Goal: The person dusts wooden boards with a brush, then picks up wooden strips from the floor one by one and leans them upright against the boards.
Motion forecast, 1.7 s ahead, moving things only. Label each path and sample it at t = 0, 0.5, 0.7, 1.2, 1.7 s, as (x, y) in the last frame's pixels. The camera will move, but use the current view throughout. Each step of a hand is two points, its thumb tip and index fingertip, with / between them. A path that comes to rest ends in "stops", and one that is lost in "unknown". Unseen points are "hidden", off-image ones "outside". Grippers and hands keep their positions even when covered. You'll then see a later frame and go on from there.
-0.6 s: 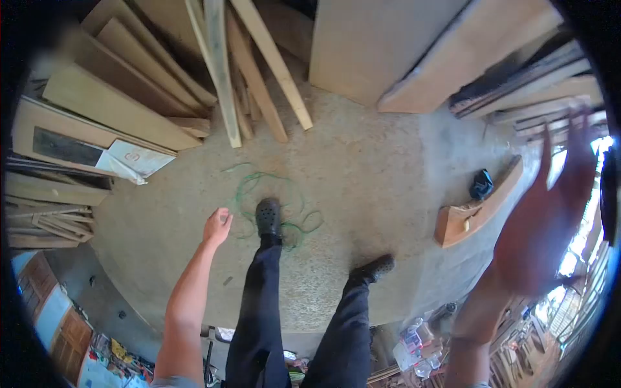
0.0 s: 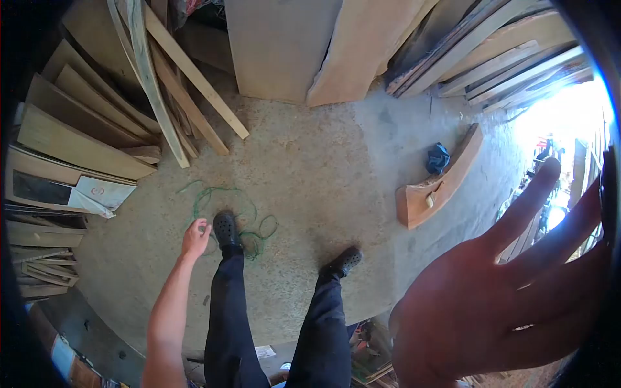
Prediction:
left hand: (210, 226)/(205, 220) (209, 235)/(203, 230) (218, 232)/(212, 227) (208, 237)/(203, 233) (212, 245)/(205, 238)
right hand: (459, 314)/(461, 258) (484, 309)/(489, 262) (501, 298)/(504, 251) (566, 242)/(562, 193) (576, 260)/(576, 223)

